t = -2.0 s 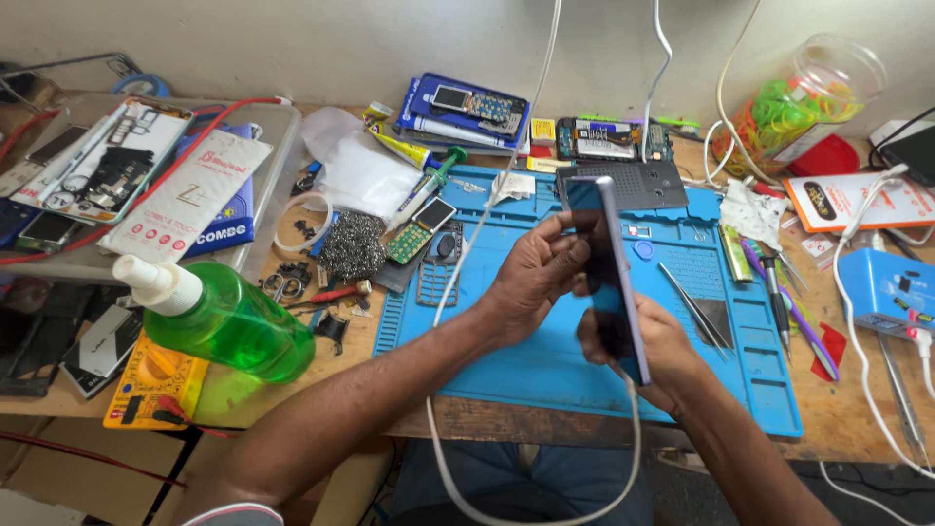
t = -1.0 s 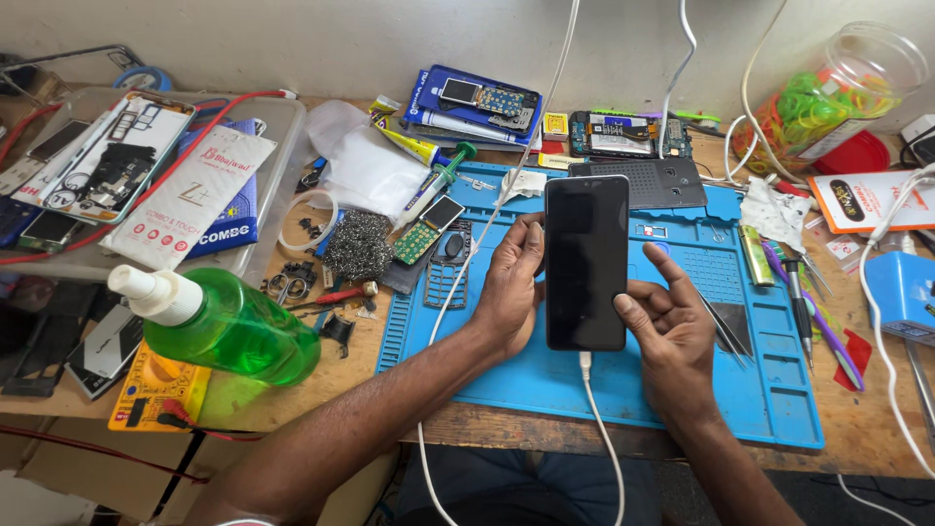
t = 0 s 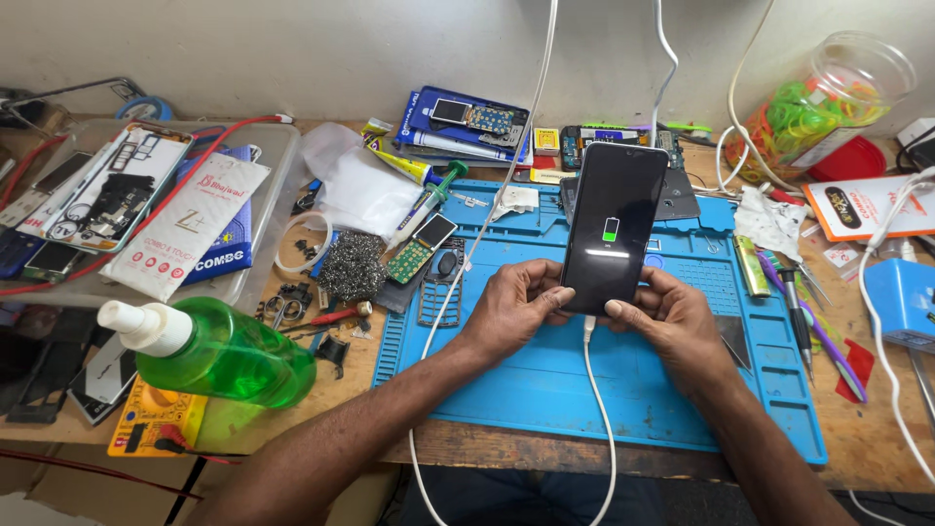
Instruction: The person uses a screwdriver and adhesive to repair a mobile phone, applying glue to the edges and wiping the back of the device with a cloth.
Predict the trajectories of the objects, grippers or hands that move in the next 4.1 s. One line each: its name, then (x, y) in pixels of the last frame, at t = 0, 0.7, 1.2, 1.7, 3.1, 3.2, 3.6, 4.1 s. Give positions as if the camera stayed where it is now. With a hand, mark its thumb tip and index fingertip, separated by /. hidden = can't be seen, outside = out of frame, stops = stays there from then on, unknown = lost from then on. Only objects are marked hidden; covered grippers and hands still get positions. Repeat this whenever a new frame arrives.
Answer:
smartphone with open back: (612, 229) (692, 244) (582, 345) (548, 304) (528, 343) (529, 341) (534, 345) (524, 345)
white charging cable: (421, 482) (481, 441) (533, 509) outside (313, 390) (310, 391) (288, 406) (288, 406)
small SIM tray: (653, 244) (653, 244) (653, 244) (653, 244) (637, 244) (639, 244) (637, 245) (596, 263)
tiny white SIM card: (646, 249) (646, 249) (646, 249) (646, 249) hidden hidden hidden (583, 264)
left hand: (570, 292)/(576, 278) (533, 243)/(554, 233) (523, 302)/(535, 279) (527, 288)/(531, 257) (542, 323)/(543, 298) (543, 325)/(538, 301) (546, 333)/(537, 312) (587, 261)/(589, 261)
right hand: (610, 307)/(609, 270) (740, 322)/(751, 289) (641, 411)/(650, 363) (651, 303)/(620, 307) (651, 248)/(651, 236) (650, 248)/(654, 236) (651, 245)/(652, 235) (612, 267)/(609, 265)

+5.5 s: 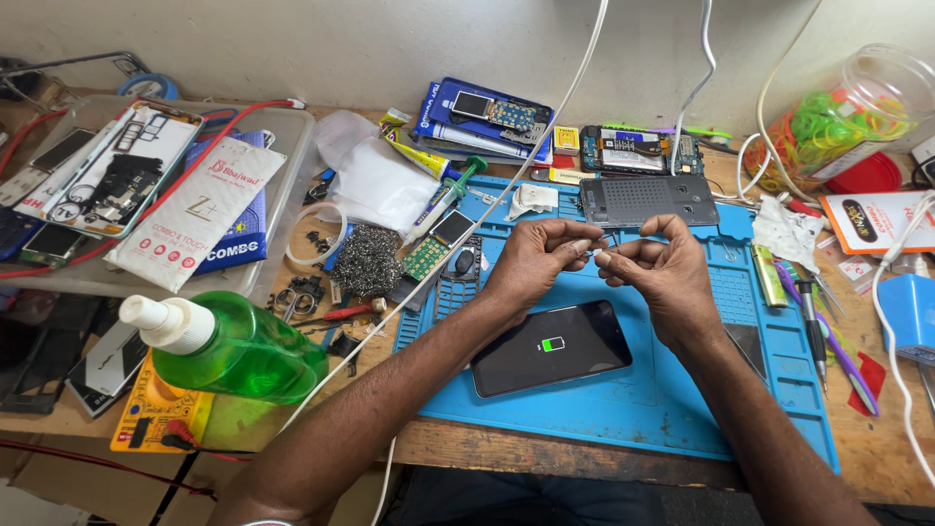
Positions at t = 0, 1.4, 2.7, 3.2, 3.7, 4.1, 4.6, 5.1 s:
smartphone with open back: (551, 349) (577, 352) (583, 353) (581, 348) (581, 349) (581, 346) (576, 337) (553, 337)
white charging cable: (299, 409) (299, 409) (290, 463) (291, 452) (289, 446) (287, 443) (291, 431) (296, 422)
small SIM tray: (598, 253) hidden (633, 337) (633, 332) (633, 331) (633, 329) (630, 297) (598, 288)
tiny white SIM card: (587, 253) (486, 270) stops
left hand: (590, 242)/(602, 234) (569, 389)/(559, 315) (561, 345)/(583, 335) (562, 343)/(584, 334) (567, 344)/(585, 333) (567, 343)/(585, 331) (585, 324)/(586, 304) (589, 298)/(580, 293)
right hand: (610, 254)/(639, 231) (680, 340)/(667, 314) (644, 343)/(632, 320) (642, 340)/(648, 329) (644, 339)/(644, 326) (639, 338)/(644, 324) (645, 304)/(648, 282) (607, 297)/(603, 272)

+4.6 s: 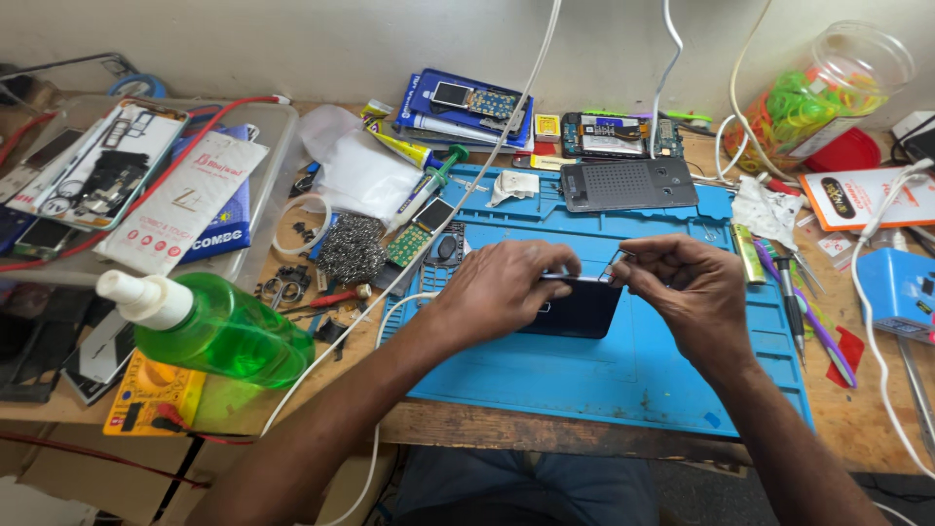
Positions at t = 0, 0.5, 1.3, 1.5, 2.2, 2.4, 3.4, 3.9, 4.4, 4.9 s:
smartphone with open back: (558, 307) (536, 309) (536, 309) (536, 309) (536, 309) (536, 309) (580, 313) stops
small SIM tray: (609, 266) (579, 260) (584, 260) (583, 262) (581, 263) (582, 260) (625, 285) (623, 288) hidden hidden
left hand: (565, 291)/(566, 274) (570, 270)/(562, 266) (567, 284)/(559, 275) (564, 284)/(557, 275) (564, 285)/(555, 277) (563, 285)/(559, 273) (573, 305)/(587, 276) (573, 306)/(586, 277) (570, 304)/(586, 277) (570, 310)/(574, 290)
right hand: (623, 271)/(626, 250) (587, 267)/(584, 244) (583, 270)/(584, 243) (581, 272)/(580, 242) (576, 272)/(579, 245) (586, 265)/(588, 242) (633, 296)/(624, 264) (628, 300)/(626, 273) (623, 321)/(618, 300) (631, 320)/(655, 257)

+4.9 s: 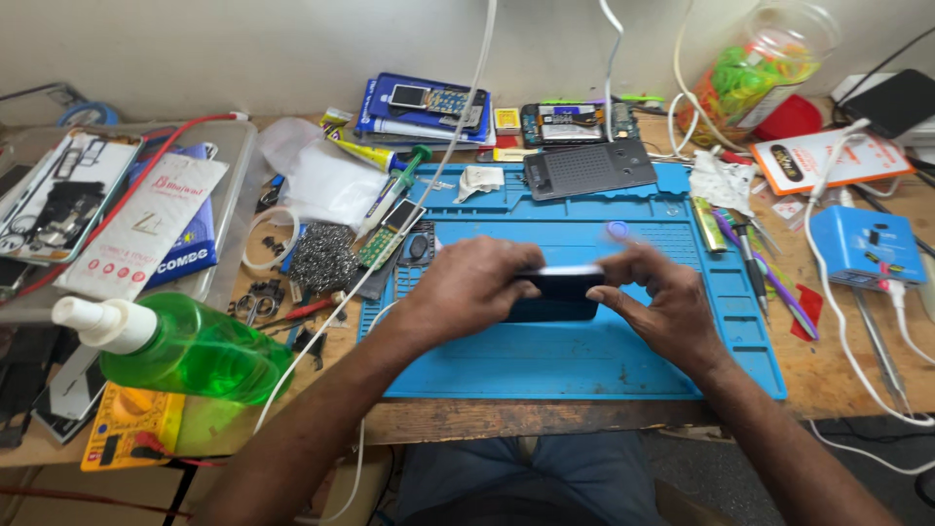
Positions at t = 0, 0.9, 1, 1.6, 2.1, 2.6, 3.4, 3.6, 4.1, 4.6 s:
smartphone with open back: (544, 294) (550, 303) (550, 288) (597, 299) (677, 283) (575, 298) (575, 214) (574, 219) (585, 198) (584, 167)
white charging cable: (272, 397) (365, 417) (374, 419) (365, 431) (382, 415) (383, 385) (370, 436) (372, 427) (371, 425) (381, 335)
left hand: (536, 291)/(538, 271) (496, 284)/(565, 273) (492, 274)/(568, 260) (535, 314)/(568, 261) (592, 393)/(578, 310) (490, 222)/(624, 251) (514, 124)/(616, 137) (527, 133)/(610, 143) (532, 199)/(547, 201) (546, 237)/(553, 228)
right hand: (596, 294)/(612, 232) (599, 349)/(610, 304) (607, 354)/(593, 333) (602, 362)/(604, 296) (726, 340)/(645, 289) (638, 338)/(566, 325) (645, 216)/(572, 208) (631, 197)/(574, 185) (646, 175)/(560, 178) (629, 157)/(560, 150)

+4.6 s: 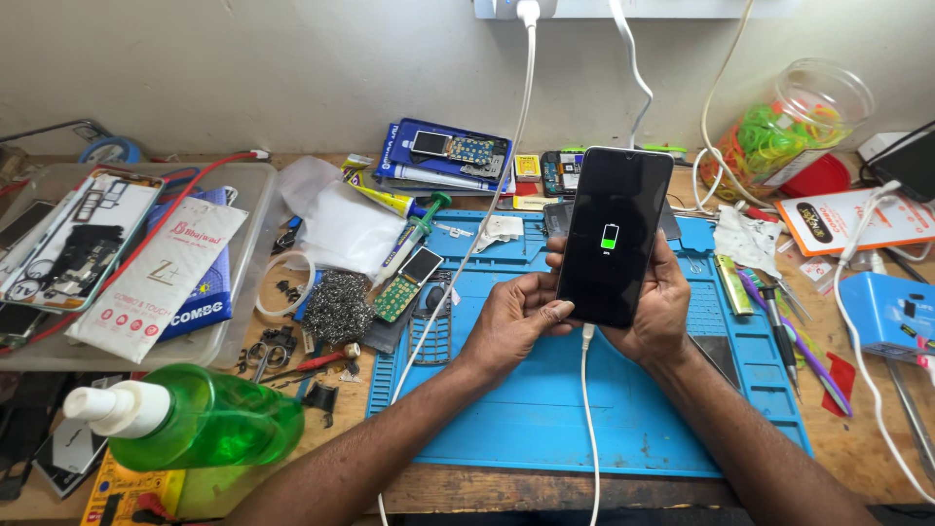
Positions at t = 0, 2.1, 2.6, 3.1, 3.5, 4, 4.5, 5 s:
smartphone with open back: (614, 237) (806, 201) (808, 202) (807, 194) (705, 215) (612, 236) (348, 139) (434, 352)
white charging cable: (394, 397) (372, 424) (397, 398) (412, 406) (370, 413) (346, 446) (312, 445) (320, 408)
left hand: (570, 303)/(578, 293) (514, 187)/(425, 38) unknown
right hand: (660, 228)/(587, 214) (874, 218)/(779, 175) (872, 216)/(768, 180) (875, 210)/(764, 180) (765, 214)/(702, 196) (697, 242)/(632, 265) (538, 359)/(544, 380) (379, 135)/(370, 96)

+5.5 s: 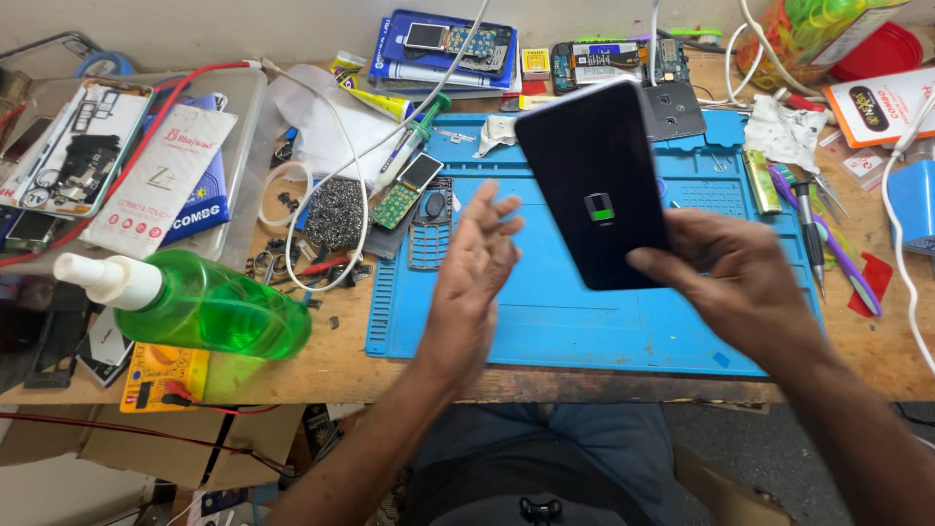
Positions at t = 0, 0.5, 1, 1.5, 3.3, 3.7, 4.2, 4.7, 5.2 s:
smartphone with open back: (593, 187) (400, 284) (290, 331) (528, 292) (579, 254) stops
yellow glue tube with blue cap: (377, 102) (377, 102) (377, 102) (377, 102) (470, 132) (587, 168) (568, 159) (624, 105) (610, 139)
left hand: (507, 242)/(494, 188) (300, 271)/(377, 194) (187, 261)/(264, 261) (455, 269)/(477, 215) (448, 26)/outside (575, 117)/(587, 81) (571, 162)/(579, 134) (541, 114)/(546, 95) (546, 133)/(534, 128)
right hand: (631, 264)/(624, 228) (727, 288)/(722, 204) (645, 402)/(668, 313) (581, 376)/(582, 270) (719, 197)/(720, 150) (608, 128)/(619, 101) (585, 170)/(590, 135) (662, 106)/(670, 79) (631, 137)/(624, 124)

